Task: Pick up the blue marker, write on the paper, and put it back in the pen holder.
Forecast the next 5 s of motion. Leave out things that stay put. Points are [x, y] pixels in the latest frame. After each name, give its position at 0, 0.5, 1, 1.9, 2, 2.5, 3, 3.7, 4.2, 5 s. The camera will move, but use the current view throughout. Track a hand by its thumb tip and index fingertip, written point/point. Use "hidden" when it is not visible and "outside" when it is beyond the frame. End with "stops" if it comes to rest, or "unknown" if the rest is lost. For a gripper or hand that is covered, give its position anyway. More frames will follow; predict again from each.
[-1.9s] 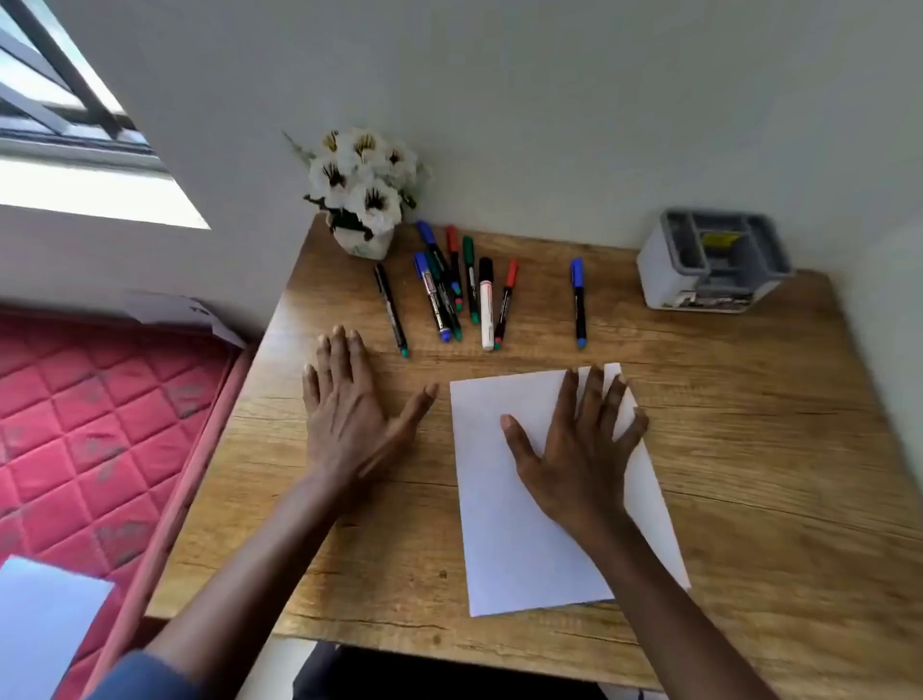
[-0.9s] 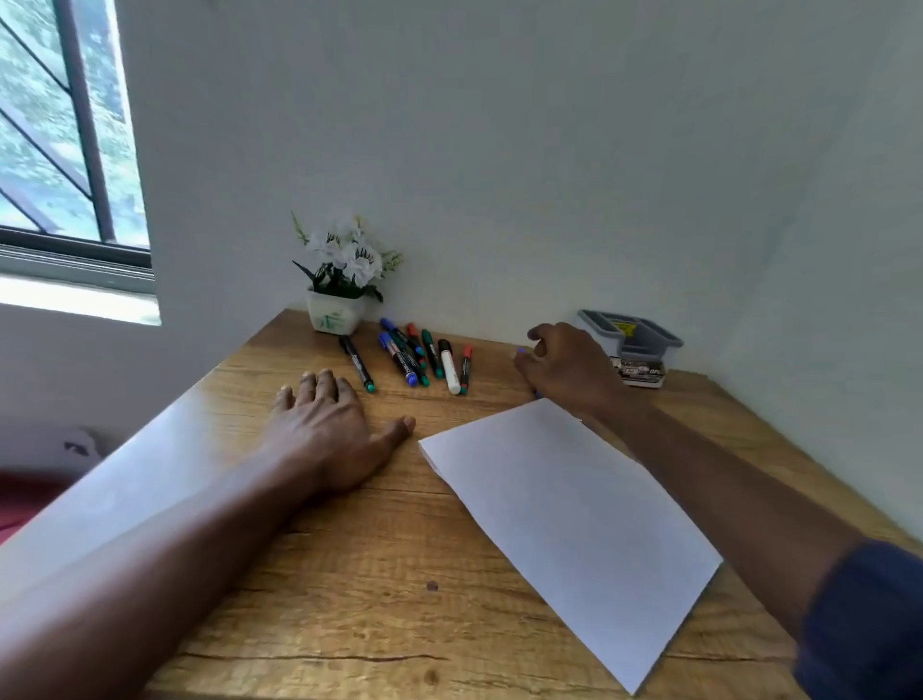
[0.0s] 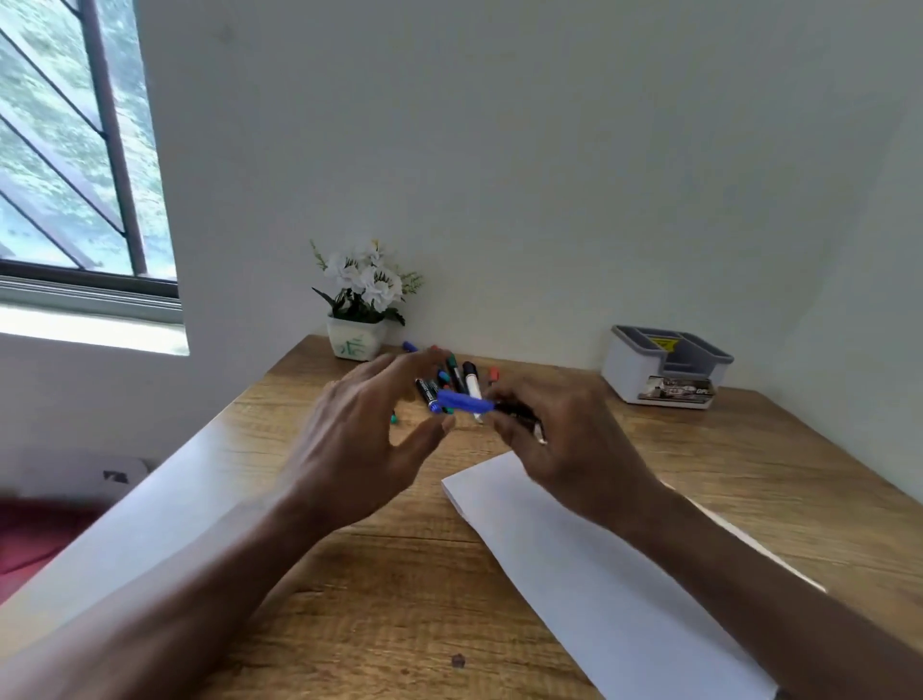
slim blue marker with black barrel: [513, 411] [491, 437] [515, 417] [501, 463] [500, 464] [525, 473] [558, 466] [529, 448] [527, 453] [534, 449]
blue marker cap: [463, 403] [452, 431] [413, 407] [406, 443] stops
white paper: [620, 577] [620, 577] [620, 577] [620, 577] [620, 577] [620, 577] [599, 547] [591, 503] [586, 517] [586, 517]
left hand: [456, 417]/[447, 348] [457, 436]/[461, 417] [419, 414]/[419, 398] [431, 455]/[352, 385] [435, 463]/[358, 391] [439, 473]/[364, 393] [440, 473]/[368, 397] [439, 474]/[375, 399] [440, 485]/[376, 400] [439, 486]/[379, 400]
right hand: [490, 416]/[485, 398] [474, 438]/[487, 448] [517, 420]/[508, 422] [479, 458]/[473, 440] [479, 458]/[471, 438] [520, 438]/[474, 424] [483, 444]/[462, 469] [467, 474]/[473, 483] [468, 491]/[474, 495] [477, 484]/[487, 493]

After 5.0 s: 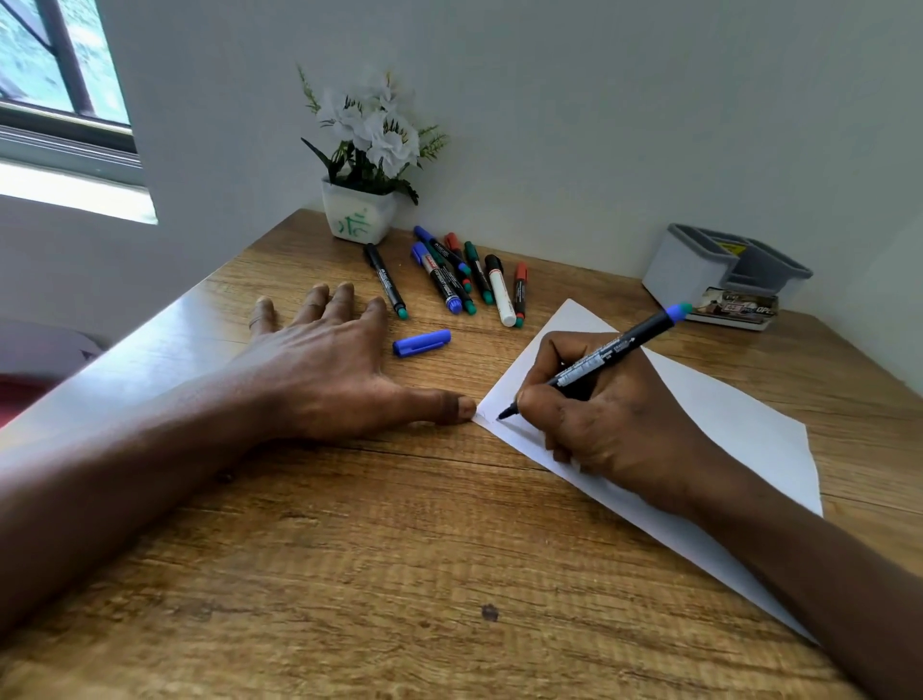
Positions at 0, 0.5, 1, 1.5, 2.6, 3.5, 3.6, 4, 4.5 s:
slim blue marker with black barrel: [597, 361] [596, 356] [593, 359] [605, 352] [595, 346] [593, 338] [610, 333] [623, 329] [622, 323]
blue marker cap: [421, 343] [421, 343] [421, 343] [421, 343] [421, 343] [421, 343] [421, 343] [423, 341] [436, 311]
left hand: [467, 396]/[388, 290] [466, 396]/[387, 291] [468, 396]/[387, 293] [470, 397]/[389, 292] [466, 396]/[388, 295] [470, 394]/[387, 293] [466, 394]/[388, 293] [456, 344]/[441, 304] [462, 316]/[452, 313]
right hand: [515, 398]/[527, 409] [516, 389]/[525, 405] [512, 382]/[520, 397] [520, 360]/[510, 376] [515, 376]/[526, 387] [519, 365]/[526, 381] [530, 351]/[533, 370] [587, 312]/[533, 325] [581, 309]/[582, 330]

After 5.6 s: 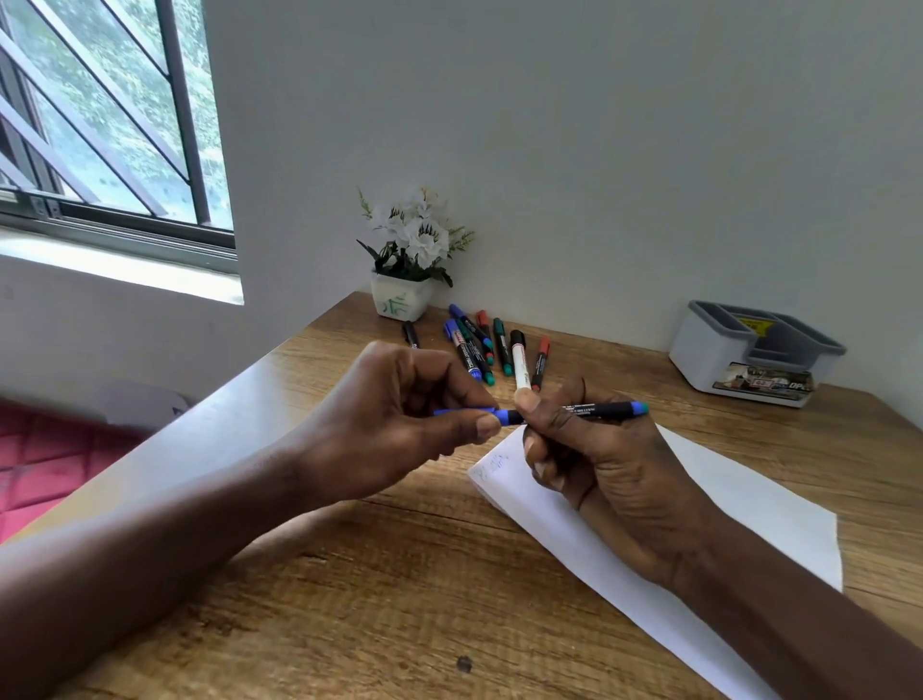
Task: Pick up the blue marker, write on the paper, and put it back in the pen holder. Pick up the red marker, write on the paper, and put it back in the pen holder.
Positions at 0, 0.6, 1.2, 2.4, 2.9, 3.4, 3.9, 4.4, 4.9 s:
slim blue marker with black barrel: [570, 414] [662, 360] [756, 255] hidden [706, 302] stops
blue marker cap: [476, 416] [625, 318] [788, 201] hidden [712, 282] stops
slim red marker with black barrel: [539, 367] [539, 367] [539, 367] [539, 367] [545, 368] [574, 285] [573, 414] [570, 422] [586, 398]
red marker cap: [544, 346] [544, 346] [544, 346] [544, 346] [537, 340] [549, 250] [516, 400] [519, 409] [484, 379]
thick blue marker with blue ends: [463, 348] [463, 348] [455, 341] [439, 341] stops
left hand: [491, 429]/[486, 420] [488, 414]/[492, 372] [495, 419]/[500, 370] [498, 420]/[503, 369] [497, 423]/[499, 371] [498, 423]/[503, 369] [512, 411]/[525, 381] [525, 410]/[525, 403] [490, 387]/[491, 368]
right hand: [523, 409]/[521, 423] [666, 341]/[643, 328] [741, 254]/[756, 250] [679, 249]/[682, 250] [535, 354]/[551, 346] [566, 279]/[565, 267] [549, 416]/[542, 409] [533, 415]/[555, 433] [586, 397]/[588, 419]

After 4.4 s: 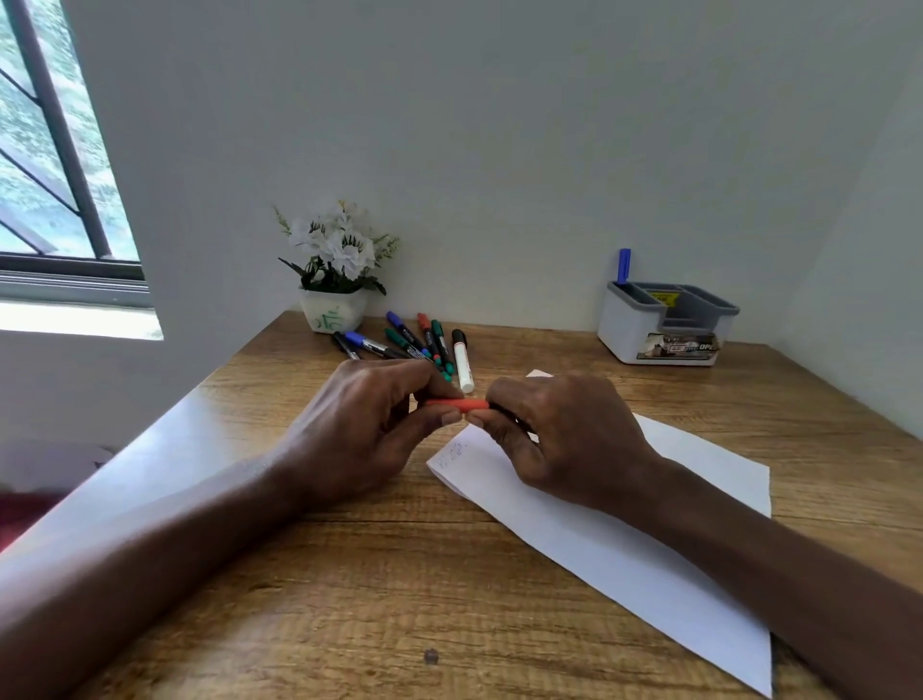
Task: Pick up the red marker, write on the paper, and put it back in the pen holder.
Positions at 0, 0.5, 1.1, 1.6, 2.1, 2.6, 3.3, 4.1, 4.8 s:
slim red marker with black barrel: [505, 410] [518, 385] [512, 397] [538, 341] [544, 406] [518, 390] [521, 384] stops
red marker cap: [459, 406] [422, 382] [418, 403] [414, 419] stops
left hand: [462, 405]/[463, 398] [428, 389]/[428, 370] [441, 408]/[409, 390] [451, 448]/[408, 380] [447, 453]/[413, 390] [447, 453]/[415, 393] [447, 453]/[416, 385] stops
right hand: [471, 409]/[495, 422] [518, 384]/[524, 405] [503, 402]/[488, 362] [537, 391]/[494, 367] [481, 432]/[471, 423] [469, 439]/[475, 442] [472, 432]/[481, 441] [474, 430]/[476, 435] [479, 426]/[481, 430]

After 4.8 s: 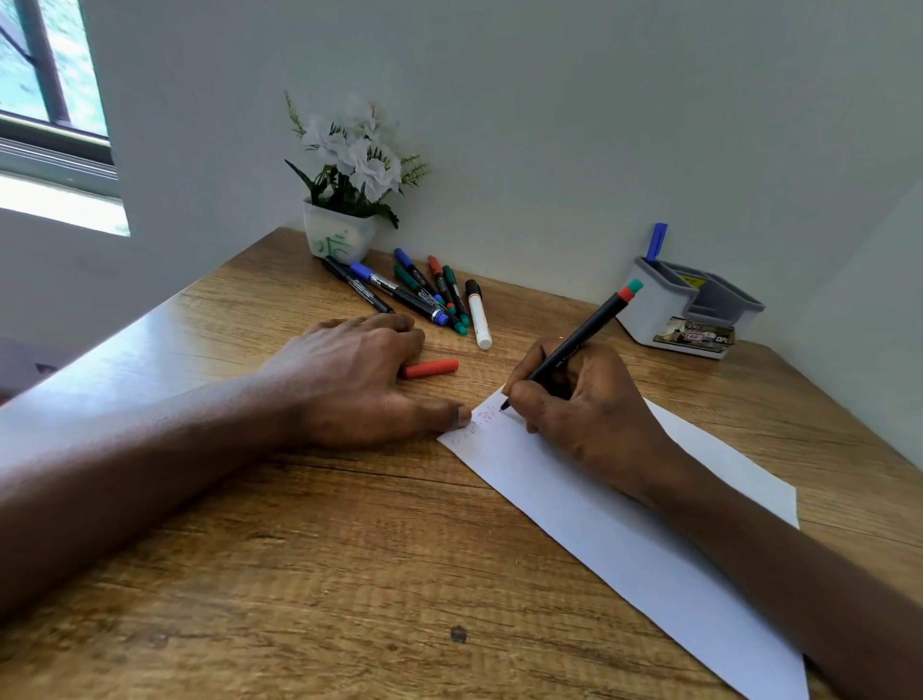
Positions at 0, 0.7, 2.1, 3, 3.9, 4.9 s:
slim red marker with black barrel: [574, 342] [580, 339] [595, 341] [565, 344] [603, 312] [686, 246]
red marker cap: [430, 368] [430, 368] [479, 344] [484, 353] [541, 270] [706, 214]
left hand: [470, 411]/[430, 333] [471, 409]/[429, 333] [478, 349]/[484, 335] [489, 370]/[492, 339] [480, 390]/[460, 299] [470, 391]/[469, 325]
right hand: [507, 386]/[508, 391] [512, 378]/[511, 383] [559, 340]/[555, 335] [557, 323]/[534, 330] [642, 285]/[578, 285] [670, 258]/[690, 260]

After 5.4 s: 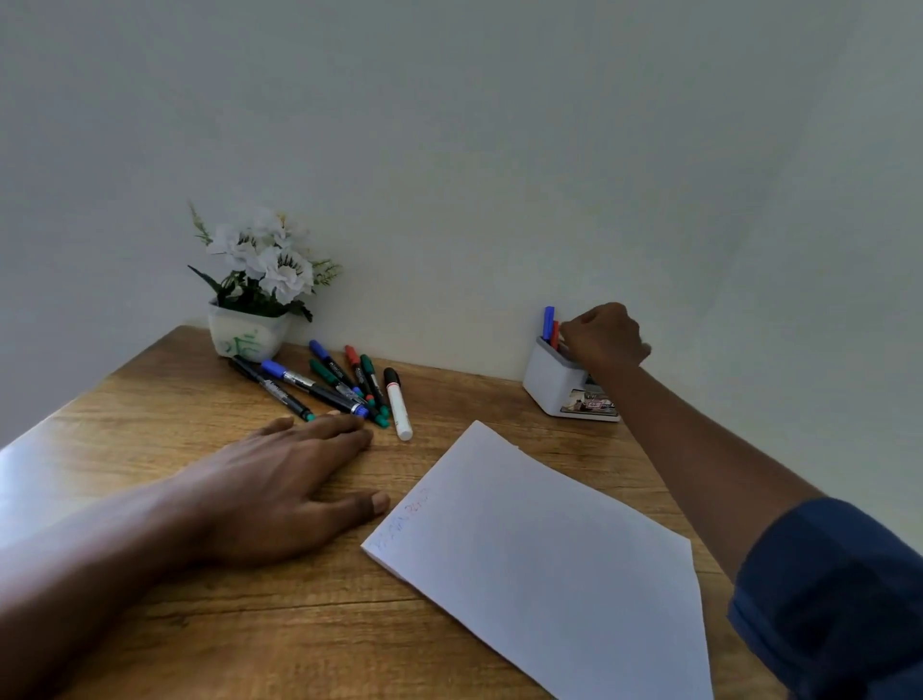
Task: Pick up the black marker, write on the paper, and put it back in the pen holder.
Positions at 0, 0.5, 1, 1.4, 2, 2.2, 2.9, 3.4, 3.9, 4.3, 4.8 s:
black whiteboard marker with white barrel: [398, 407] [395, 408] [431, 363] [470, 407] [466, 484] [468, 487] [509, 453] [481, 479] [485, 449] [508, 459] [498, 463]
black marker cap: [391, 377] [387, 377] [399, 323] [415, 386] [407, 469] [408, 468] [349, 447] [356, 456] stops
left hand: [393, 496]/[390, 417] [388, 493]/[379, 421] [386, 496]/[377, 423] [394, 421]/[391, 349] [418, 475]/[422, 460] [421, 477]/[424, 464] [354, 465]/[367, 435] [361, 448]/[367, 423] [392, 503]/[347, 428] [391, 515]/[352, 430] [386, 513]/[353, 431]
right hand: [567, 331]/[573, 334] [392, 384]/[403, 379] [406, 345]/[412, 344] [444, 407]/[441, 405] [439, 479]/[460, 494] [438, 481]/[438, 492] [491, 440]/[482, 462] [457, 471]/[451, 460] [471, 443]/[451, 410] [512, 479]/[439, 430] [434, 470]/[425, 469]

